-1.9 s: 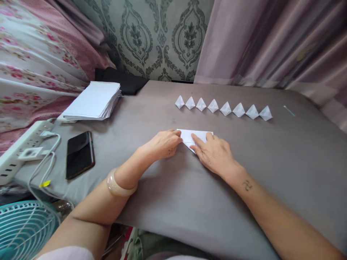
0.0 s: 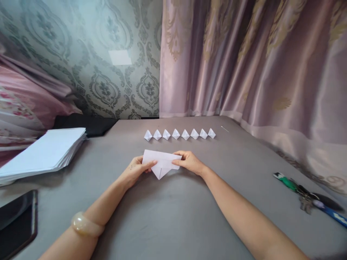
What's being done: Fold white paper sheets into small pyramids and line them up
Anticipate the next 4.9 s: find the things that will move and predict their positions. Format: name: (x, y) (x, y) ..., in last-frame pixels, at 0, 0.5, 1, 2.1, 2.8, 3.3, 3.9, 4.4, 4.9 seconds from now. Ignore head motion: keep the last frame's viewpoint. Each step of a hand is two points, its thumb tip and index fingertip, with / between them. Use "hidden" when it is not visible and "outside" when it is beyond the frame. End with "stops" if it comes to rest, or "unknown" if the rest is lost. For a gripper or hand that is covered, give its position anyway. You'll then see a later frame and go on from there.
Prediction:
left hand: (158, 162)/(156, 163) (157, 161)/(155, 165) (155, 162)/(155, 158) (152, 169)/(154, 171) (151, 166)/(143, 172) (149, 166)/(141, 172) (149, 166)/(145, 171) (150, 167)/(161, 162) (154, 178)/(156, 178)
right hand: (172, 162)/(170, 158) (172, 160)/(170, 161) (172, 161)/(169, 161) (175, 168)/(175, 171) (178, 163)/(184, 169) (178, 163)/(184, 169) (178, 163)/(181, 168) (178, 165)/(171, 165) (162, 178)/(163, 167)

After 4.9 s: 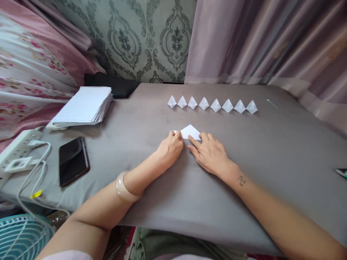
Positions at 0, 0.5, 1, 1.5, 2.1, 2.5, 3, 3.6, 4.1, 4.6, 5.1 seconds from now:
folded white paper sheet: (190, 133) (192, 133) (195, 130) (195, 126) (200, 138) (188, 122) (186, 123) (180, 127) (179, 130) stops
left hand: (179, 146)/(180, 145) (180, 142)/(181, 139) (185, 136)/(182, 138) (184, 129)/(183, 133) (198, 129)/(198, 124) (189, 112)/(189, 110) (186, 109)/(189, 107) (181, 111)/(183, 108) (181, 111)/(184, 108) (183, 113)/(186, 109) (181, 110)/(185, 109)
right hand: (189, 147)/(189, 137) (201, 145)/(205, 141) (219, 131)/(212, 130) (217, 122)/(208, 124) (200, 134)/(204, 122) (195, 115)/(201, 107) (191, 114)/(184, 106) (185, 117)/(179, 107) (186, 115)/(179, 110) (187, 113)/(182, 111) (186, 113)/(183, 111)

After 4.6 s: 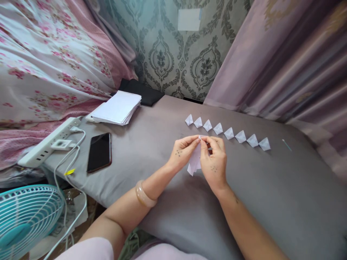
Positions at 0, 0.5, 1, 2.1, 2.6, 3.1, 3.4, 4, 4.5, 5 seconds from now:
folded white paper sheet: (195, 157) (196, 155) (195, 156) (193, 157) (196, 155) (196, 157) (193, 158) (191, 157) (188, 158) (189, 157)
left hand: (201, 141)/(204, 137) (201, 139)/(203, 137) (201, 139)/(203, 138) (198, 136)/(200, 138) (198, 136)/(199, 138) (200, 139)/(199, 141) (199, 139)/(196, 141) (197, 138)/(194, 141) (196, 138)/(193, 140) (197, 138)/(197, 137)
right hand: (205, 142)/(200, 139) (204, 142)/(201, 139) (203, 142)/(200, 138) (199, 144)/(195, 149) (198, 143)/(199, 138) (198, 142)/(199, 138) (197, 142)/(196, 138) (196, 143)/(194, 138) (198, 147)/(191, 135) (199, 153)/(196, 134)

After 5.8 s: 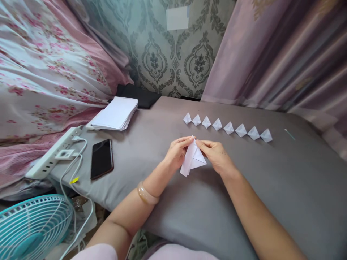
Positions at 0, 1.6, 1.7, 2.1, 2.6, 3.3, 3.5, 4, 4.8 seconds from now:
folded white paper sheet: (193, 157) (207, 161) (207, 160) (209, 141) (210, 144) (214, 144) (212, 145) (203, 150) (197, 149)
left hand: (197, 138)/(195, 138) (198, 147)/(203, 145) (198, 149)/(202, 147) (201, 155)/(200, 158) (202, 158)/(198, 162) (204, 145)/(203, 142) (209, 137)/(205, 134) (202, 136)/(198, 135) (195, 135)/(195, 135)
right hand: (195, 141)/(191, 143) (200, 145)/(199, 149) unknown

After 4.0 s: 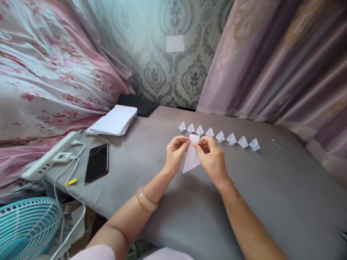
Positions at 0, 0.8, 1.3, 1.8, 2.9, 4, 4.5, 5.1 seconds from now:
folded white paper sheet: (192, 155) (187, 153) (188, 151) (188, 154) (189, 158) (188, 157) (188, 159) (185, 158)
right hand: (195, 145)/(198, 141) (190, 148)/(189, 140) (191, 148)/(189, 138) (194, 145)/(191, 139) (194, 143)/(191, 142) (194, 145)/(190, 146) (194, 145)/(190, 147) (190, 147)/(187, 152)

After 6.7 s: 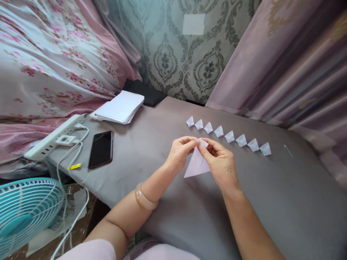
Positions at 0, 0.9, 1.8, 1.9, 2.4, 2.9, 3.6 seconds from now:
folded white paper sheet: (197, 161) (192, 161) (197, 161) (197, 162) (197, 167) (194, 165) (206, 161)
left hand: (202, 142)/(199, 144) (201, 140)/(201, 140) (203, 142)/(199, 144) (204, 142)/(199, 145) (202, 144)/(198, 147) (200, 144)/(196, 148) (206, 153)/(203, 153)
right hand: (199, 145)/(200, 140) (206, 156)/(198, 137) (201, 145)/(198, 146) (202, 145)/(199, 147) (197, 149)/(196, 150) (198, 151)/(197, 151) (211, 148)/(211, 149)

